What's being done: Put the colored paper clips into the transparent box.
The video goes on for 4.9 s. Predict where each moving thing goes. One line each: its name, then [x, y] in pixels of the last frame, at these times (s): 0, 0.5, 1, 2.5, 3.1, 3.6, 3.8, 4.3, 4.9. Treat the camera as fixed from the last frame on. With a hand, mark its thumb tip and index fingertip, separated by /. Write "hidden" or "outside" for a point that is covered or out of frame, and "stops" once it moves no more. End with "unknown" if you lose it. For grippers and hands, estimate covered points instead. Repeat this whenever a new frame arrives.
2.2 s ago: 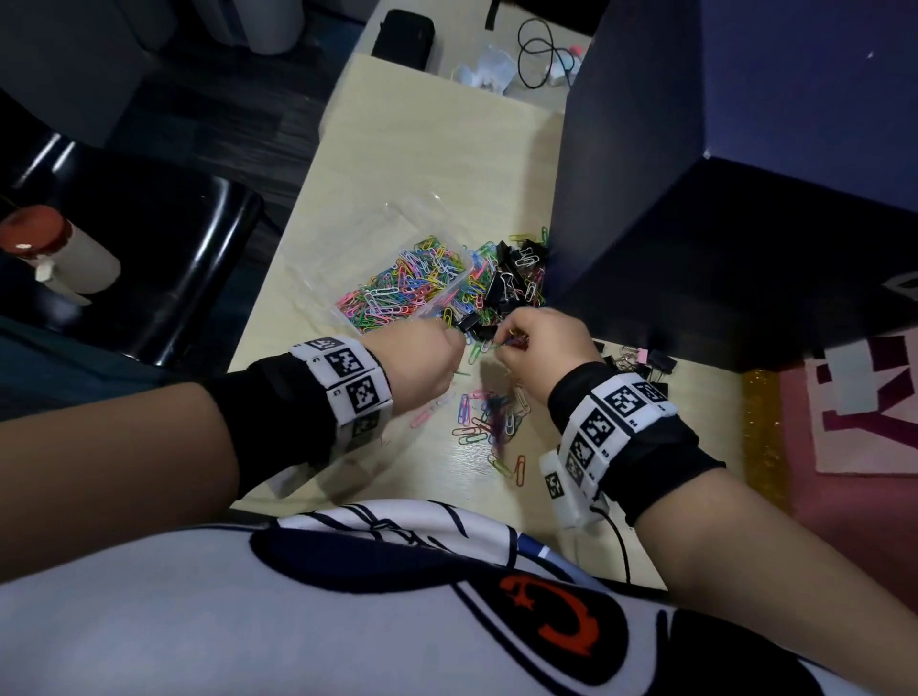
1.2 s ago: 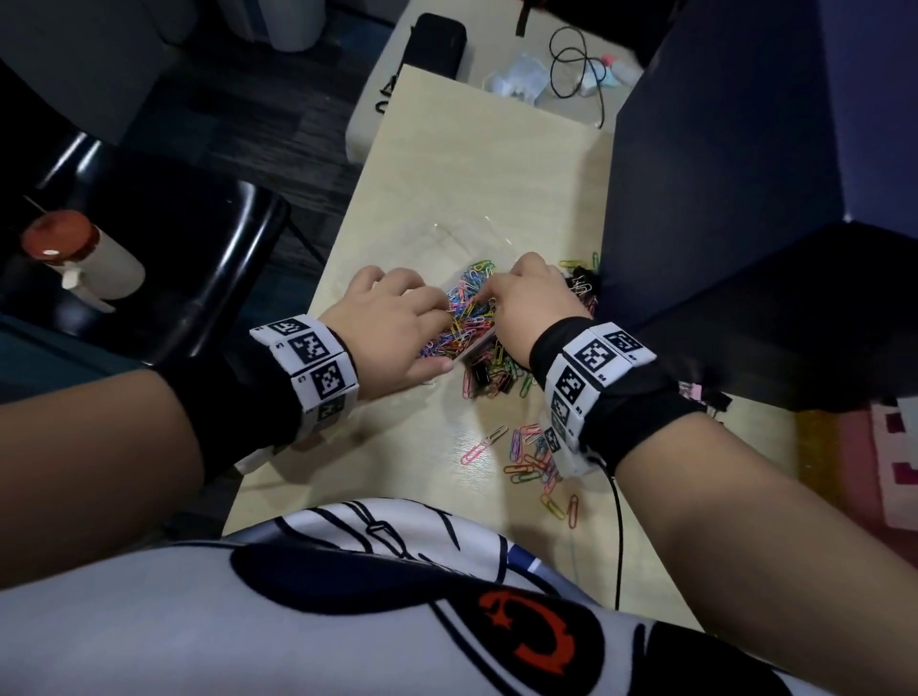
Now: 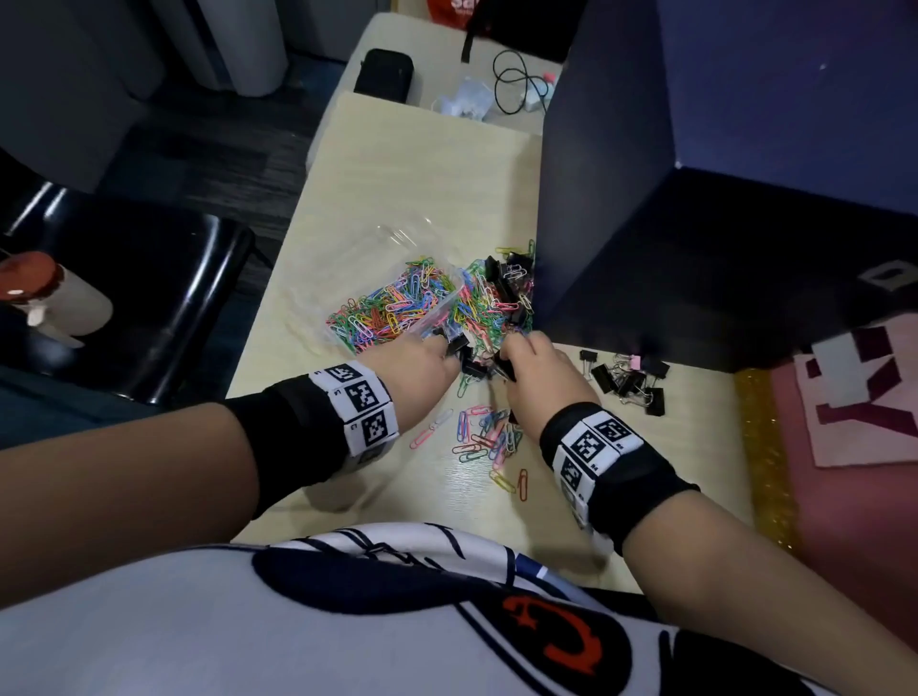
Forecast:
black binder clip: [503, 367] [596, 362] hidden hidden hidden hidden hidden hidden hidden
black binder clip: hidden [526, 416] [523, 418] [632, 366] hidden hidden hidden hidden hidden
black binder clip: hidden hidden hidden hidden hidden hidden hidden [478, 398] [500, 402]
left hand: [411, 390]/[442, 363] [448, 375]/[453, 363] [473, 383]/[490, 358] [565, 371]/[577, 334] [466, 392]/[478, 370] [445, 374]/[457, 349] [441, 377]/[451, 357] [447, 387]/[440, 368] [443, 379]/[439, 374]
right hand: [521, 378]/[503, 350] [585, 359]/[585, 346] [522, 429]/[508, 400] [637, 365]/[644, 347] [533, 407]/[497, 356] [526, 391]/[504, 369] [522, 392]/[507, 380] [474, 409]/[477, 381] [498, 409]/[486, 392]

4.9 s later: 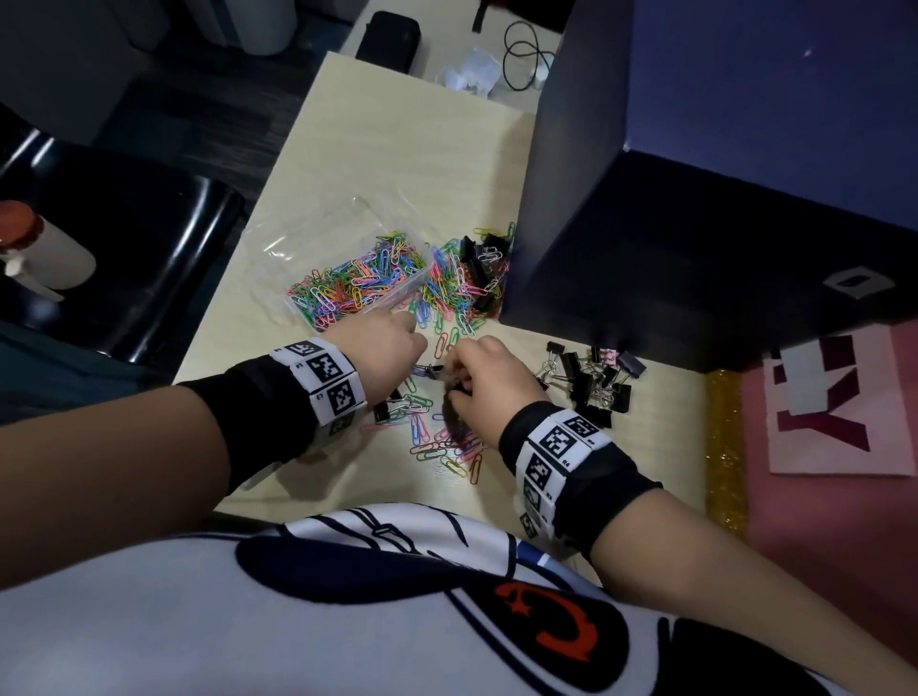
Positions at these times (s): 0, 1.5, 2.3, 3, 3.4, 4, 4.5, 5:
small black binder clip: hidden [389, 378] [394, 371] [408, 388] [394, 391] [478, 365] [515, 372] hidden
left hand: [404, 358]/[402, 353] [379, 408]/[377, 369] [401, 381]/[396, 358] [404, 398]/[409, 376] [393, 389]/[395, 383] [481, 374]/[478, 358] [402, 355]/[400, 339] [418, 383]/[424, 360]
right hand: [455, 392]/[445, 374] [457, 373]/[454, 363] [419, 389]/[429, 361] [520, 365]/[521, 342] [481, 397]/[458, 363] [487, 374]/[489, 370] [527, 364]/[524, 355] [556, 395]/[549, 357]

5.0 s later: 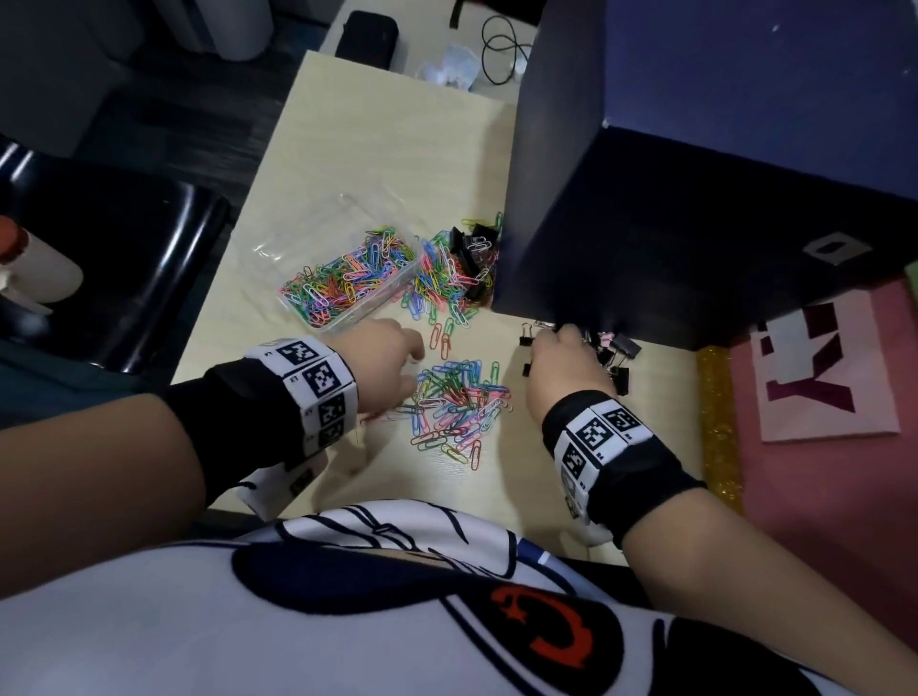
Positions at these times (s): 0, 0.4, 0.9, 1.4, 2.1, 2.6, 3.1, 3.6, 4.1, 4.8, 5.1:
transparent plastic box: [337, 261] [337, 261] [342, 254] [291, 245] [309, 239] [331, 246] stops
black binder clip: hidden hidden hidden hidden [453, 312] [457, 323] [501, 338] hidden hidden hidden hidden
large bunch of colored paper clips: hidden hidden hidden hidden hidden [436, 395] [436, 395] [436, 395] [436, 395] [436, 395] [417, 393]
left hand: [414, 373]/[419, 351] [412, 371]/[423, 354] [344, 308]/[336, 301] [298, 298]/[285, 297] [320, 296]/[304, 289] [364, 327]/[373, 309] [433, 374]/[441, 328] [457, 375]/[456, 309] [437, 361]/[431, 300] [393, 383]/[391, 315] [375, 439]/[401, 357]
right hand: [550, 378]/[542, 341] [490, 383]/[459, 356] [440, 340]/[420, 328] [407, 324]/[397, 302] [381, 346]/[372, 306] [457, 324]/[456, 311] [485, 337]/[500, 330] [502, 354]/[491, 340] [465, 377]/[440, 339] [453, 367]/[436, 343] [429, 446]/[454, 353]

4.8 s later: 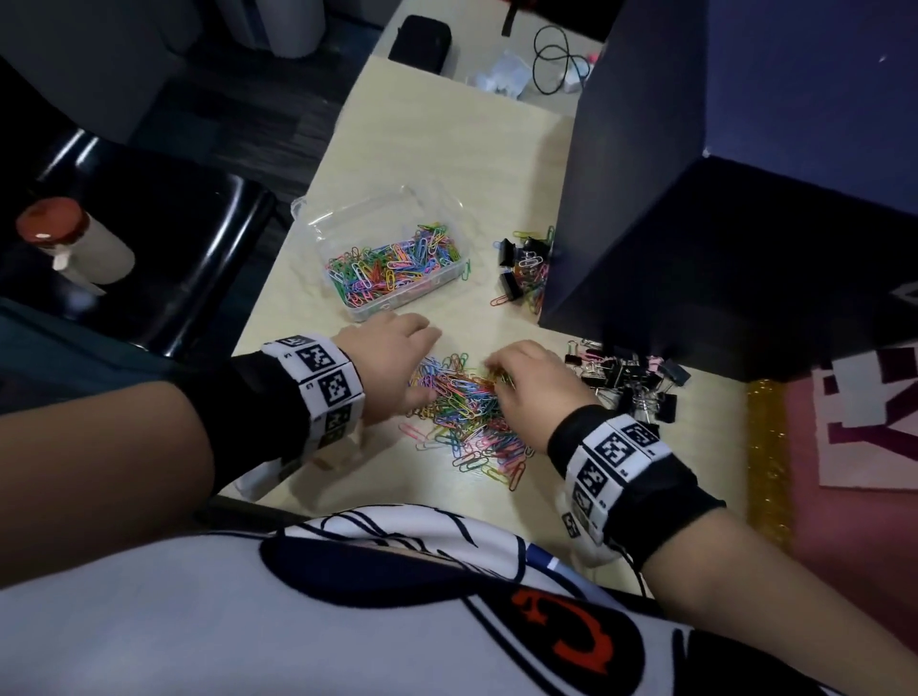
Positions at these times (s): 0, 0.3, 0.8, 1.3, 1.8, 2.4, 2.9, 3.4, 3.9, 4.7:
transparent plastic box: [384, 251] [384, 251] [384, 251] [387, 251] [393, 262] [407, 263] stops
large bunch of colored paper clips: [459, 400] [463, 405] [464, 370] [474, 345] [417, 270] hidden hidden hidden hidden hidden
bunch of colored paper clips: hidden hidden hidden [443, 386] [443, 386] [443, 386] [470, 401] [449, 379] [477, 313] [428, 271]
left hand: [439, 393]/[440, 324] [416, 448]/[446, 366] [442, 375]/[448, 353] [406, 285]/[399, 246] [385, 308]/[394, 299] [415, 410]/[437, 342] [426, 407]/[451, 343] [440, 374]/[437, 351] [422, 307]/[419, 284] [390, 322]/[403, 283]
right hand: [500, 381]/[483, 355] [470, 460]/[499, 367] [493, 379]/[485, 357] [477, 355]/[481, 336] [428, 279]/[429, 249] [477, 377]/[454, 345] [494, 473]/[517, 393] [452, 401]/[463, 368] [466, 322]/[465, 315] [469, 306]/[446, 282]

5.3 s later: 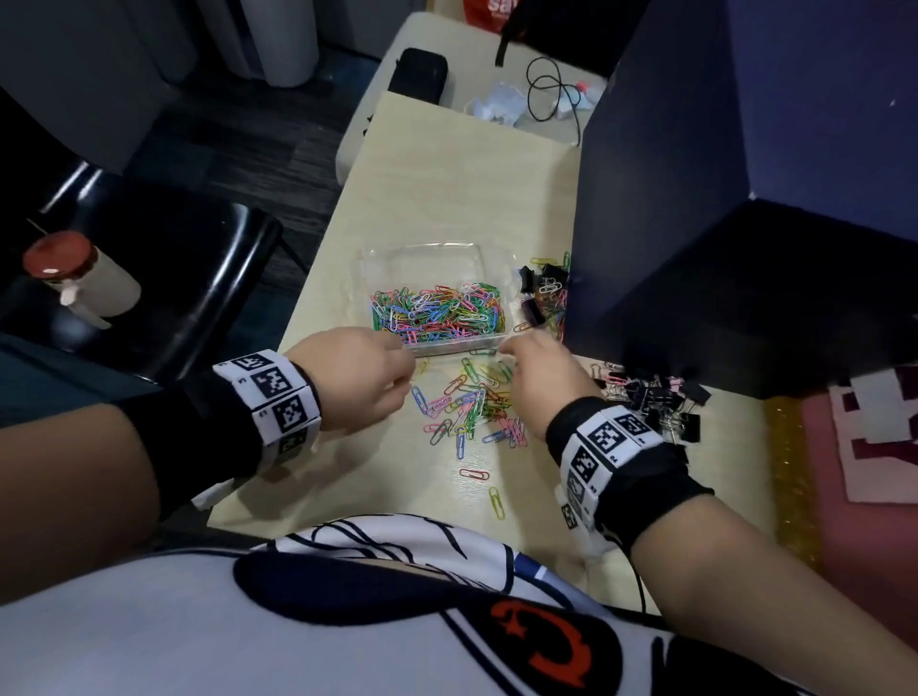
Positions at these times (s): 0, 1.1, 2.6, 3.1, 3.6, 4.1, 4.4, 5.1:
transparent plastic box: [435, 300] [435, 300] [435, 300] [435, 300] [435, 300] [435, 300] [432, 285] [427, 274]
bunch of colored paper clips: [470, 405] [476, 420] [451, 287] hidden hidden hidden hidden hidden
few colored paper clips: hidden hidden hidden [497, 392] [486, 414] [479, 321] hidden hidden
left hand: [413, 379]/[395, 382] [445, 465]/[451, 402] [417, 330]/[435, 310] [418, 405]/[437, 370] [397, 394]/[416, 381] [432, 338]/[431, 330] [423, 311]/[424, 298] [386, 309]/[404, 301]
right hand: [524, 370]/[497, 347] [485, 490]/[498, 411] [491, 326]/[458, 295] [503, 381]/[505, 362] [495, 415]/[483, 402] [468, 328]/[470, 324] [511, 264]/[504, 253] [522, 328]/[510, 308]

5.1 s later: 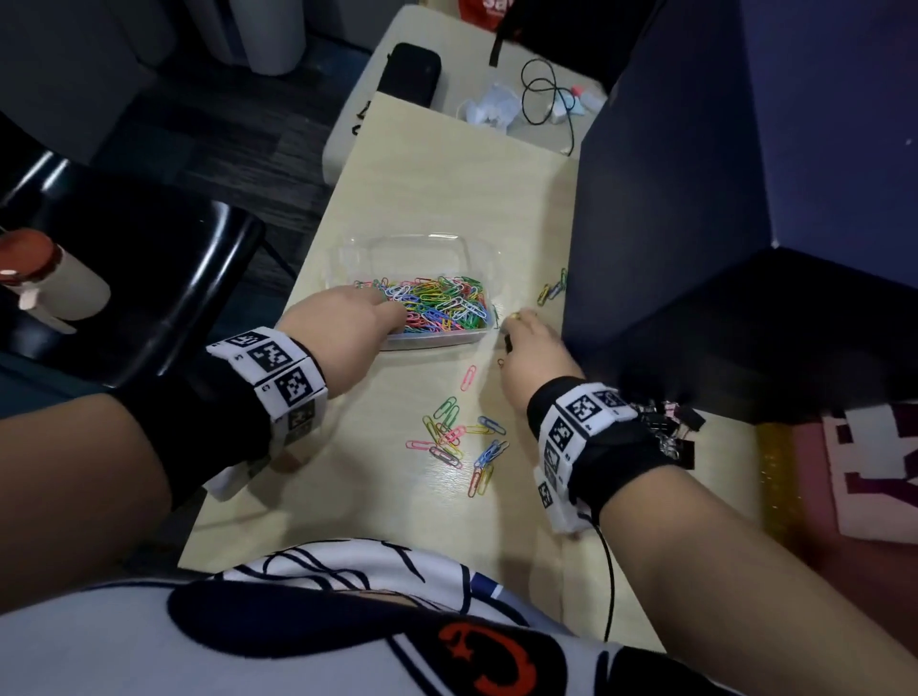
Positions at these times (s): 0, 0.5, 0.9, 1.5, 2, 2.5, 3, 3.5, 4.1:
transparent plastic box: [420, 293] [409, 291] [406, 286] [402, 285] [438, 295] [471, 316] stops
large black binder clip: hidden hidden hidden hidden [502, 415] [514, 424] [524, 431] [604, 433] [615, 401]
large black binder clip: hidden hidden hidden hidden hidden [495, 441] [491, 445] [515, 436] [534, 444]
large black binder clip: hidden [508, 435] [511, 472] stops
left hand: [376, 330]/[395, 322] [368, 330]/[379, 323] [362, 325]/[366, 323] [362, 319]/[365, 316] [393, 331]/[400, 330] [447, 358]/[449, 338] [502, 464]/[505, 423] [540, 455]/[542, 411] [566, 465]/[555, 436]
right hand: [517, 350]/[504, 327] [513, 312]/[518, 315] [498, 341]/[506, 307] [479, 359]/[474, 317] [492, 414]/[493, 391] [514, 455]/[533, 434] [539, 441]/[516, 413] [589, 430]/[601, 413] [622, 402]/[615, 388]

